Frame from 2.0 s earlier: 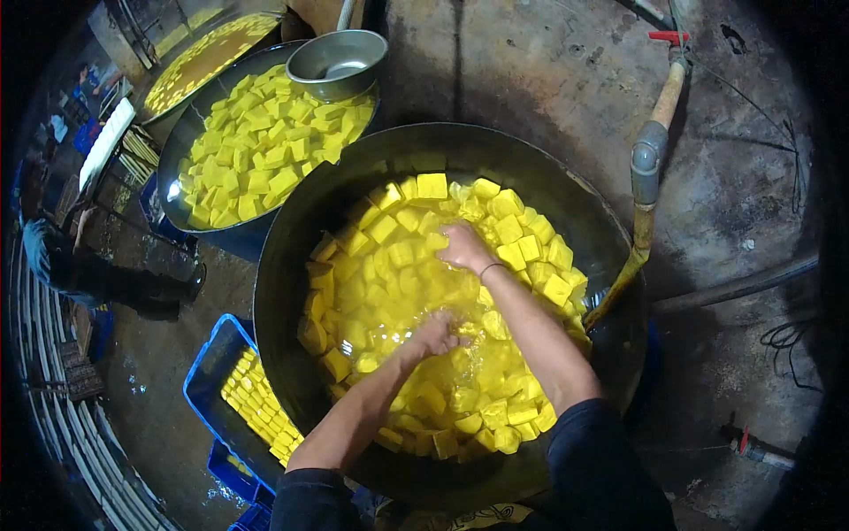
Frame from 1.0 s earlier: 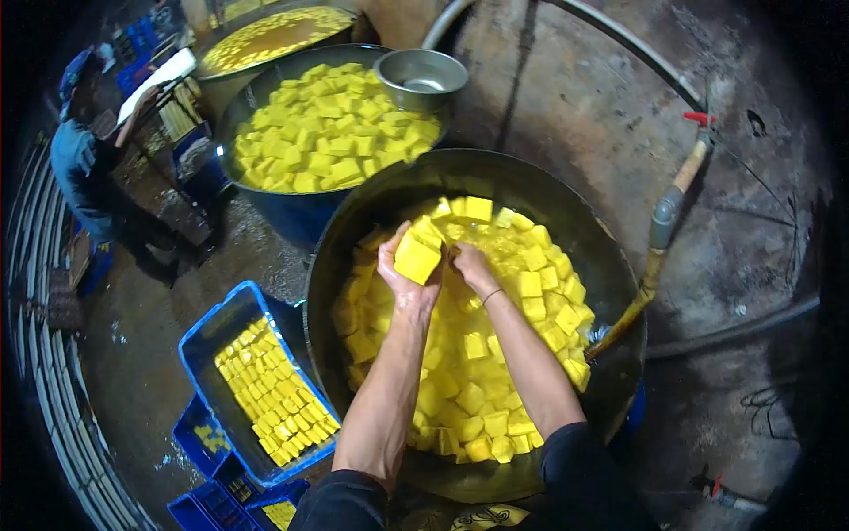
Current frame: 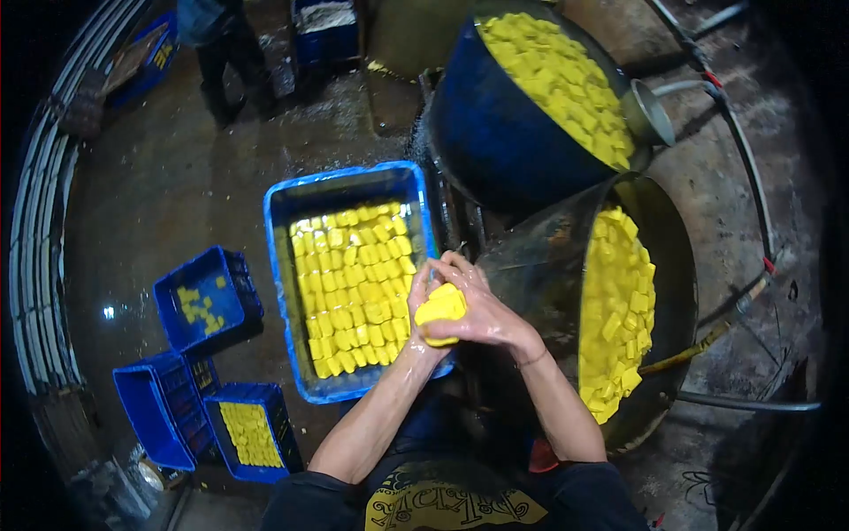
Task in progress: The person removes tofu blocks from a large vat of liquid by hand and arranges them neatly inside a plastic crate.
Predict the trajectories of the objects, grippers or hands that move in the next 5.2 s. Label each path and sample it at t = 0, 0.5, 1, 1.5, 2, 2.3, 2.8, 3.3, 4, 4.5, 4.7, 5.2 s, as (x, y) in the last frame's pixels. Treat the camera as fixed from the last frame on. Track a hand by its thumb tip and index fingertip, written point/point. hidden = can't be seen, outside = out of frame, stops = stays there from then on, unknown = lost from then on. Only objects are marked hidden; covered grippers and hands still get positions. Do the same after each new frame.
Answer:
stack of yellow tofu blocks: (440, 313) (375, 298) hidden hidden hidden hidden hidden hidden hidden hidden hidden hidden
stack of yellow tofu blocks: hidden hidden hidden hidden hidden (619, 264) (628, 269) (641, 184) (403, 310) (318, 324) hidden hidden
left hand: (417, 268)/(448, 261) (362, 281)/(365, 292) (627, 276)/(636, 268) (578, 323)/(573, 322) (592, 297)/(591, 291) (621, 268)/(624, 267) (622, 250)/(630, 252) (625, 163)/(645, 159) (372, 276)/(401, 267) (337, 341)/(323, 324) (340, 325)/(319, 310) (618, 331)/(629, 325)
right hand: (433, 325)/(441, 270) (362, 295)/(385, 280) (635, 328)/(637, 319) (603, 339)/(599, 326) (619, 261)/(622, 246) (638, 276)/(635, 265) (636, 259)/(638, 249) (589, 251)/(588, 237) (393, 317)/(393, 279) (302, 307)/(326, 292) (343, 291)/(346, 285) (605, 360)/(609, 345)

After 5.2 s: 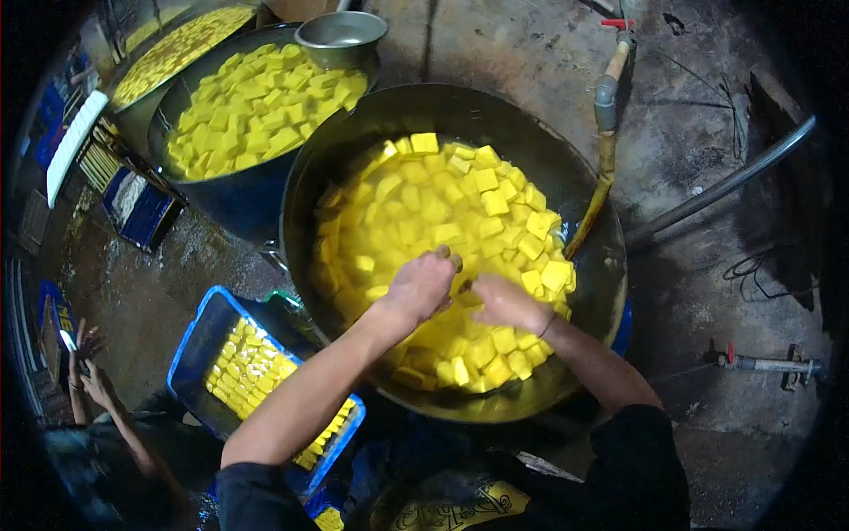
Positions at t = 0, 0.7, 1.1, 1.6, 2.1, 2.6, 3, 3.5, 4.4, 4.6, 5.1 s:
stack of yellow tofu blocks: hidden hidden (434, 216) (445, 195) (343, 159) (236, 324) (250, 407) (269, 372) hidden hidden hidden
left hand: (437, 287)/(450, 267) (458, 255)/(455, 252) (442, 211)/(436, 206) (419, 189)/(431, 181) (317, 161)/(328, 136) (215, 334)/(214, 297) (221, 395)/(240, 365) (306, 380)/(296, 367) (429, 274)/(426, 261) (424, 295)/(417, 298) (431, 240)/(427, 232)
right hand: (471, 310)/(464, 291) (462, 198)/(467, 197) (471, 194)/(468, 185) (443, 189)/(449, 175) (379, 171)/(380, 173) (266, 374)/(240, 332) (241, 429)/(231, 396) (246, 378)/(255, 348) (471, 270)/(466, 250) (459, 278)/(452, 254) (461, 192)/(457, 188)

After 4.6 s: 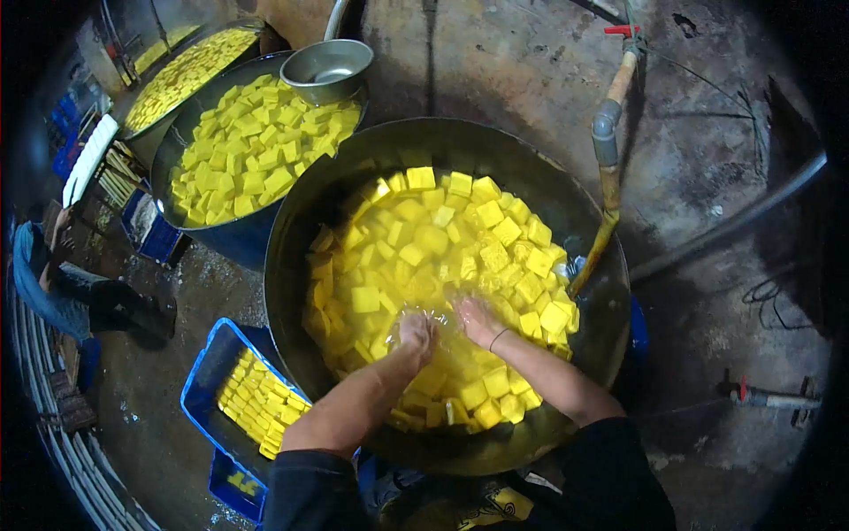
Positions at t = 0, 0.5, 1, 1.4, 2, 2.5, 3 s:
stack of yellow tofu blocks: hidden hidden (403, 238) (428, 234) (335, 209) (242, 382) (242, 427)
left hand: (420, 335)/(413, 337) (421, 285)/(418, 277) (399, 244)/(401, 223) (403, 223)/(416, 216) (302, 211)/(317, 185) (222, 384)/(228, 361) (227, 433)/(241, 415)
right hand: (456, 318)/(449, 294) (454, 233)/(451, 228) (453, 244)/(443, 224) (425, 238)/(427, 225) (445, 272)/(450, 253) (245, 453)/(223, 419) (224, 431)/(231, 429)

